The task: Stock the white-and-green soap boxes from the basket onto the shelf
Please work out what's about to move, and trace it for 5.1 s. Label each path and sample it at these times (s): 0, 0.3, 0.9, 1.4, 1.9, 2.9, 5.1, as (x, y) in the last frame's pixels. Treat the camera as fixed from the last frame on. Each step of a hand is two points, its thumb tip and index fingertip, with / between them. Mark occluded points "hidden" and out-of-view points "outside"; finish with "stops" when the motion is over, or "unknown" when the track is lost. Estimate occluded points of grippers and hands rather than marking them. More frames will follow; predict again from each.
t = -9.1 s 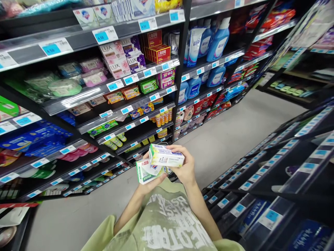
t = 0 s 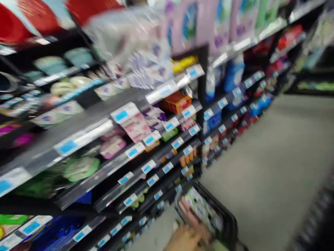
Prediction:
stack of white-and-green soap boxes: hidden hidden hidden hidden (221, 223) (210, 212) (237, 248)

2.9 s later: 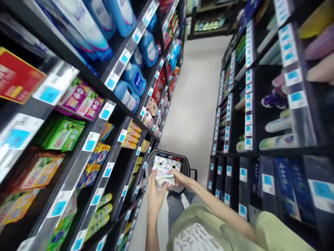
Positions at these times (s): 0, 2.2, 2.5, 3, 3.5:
stack of white-and-green soap boxes: (165, 178) (180, 210) (169, 199) (172, 198) (171, 198)
left hand: (166, 182)/(156, 170) outside/(188, 241) (164, 241)/(148, 225) (164, 233)/(148, 216) (164, 234)/(147, 215)

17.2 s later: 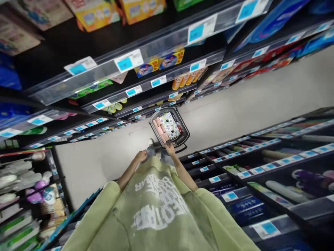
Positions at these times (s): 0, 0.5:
left hand: (148, 155)/(149, 155) (165, 156)/(165, 156)

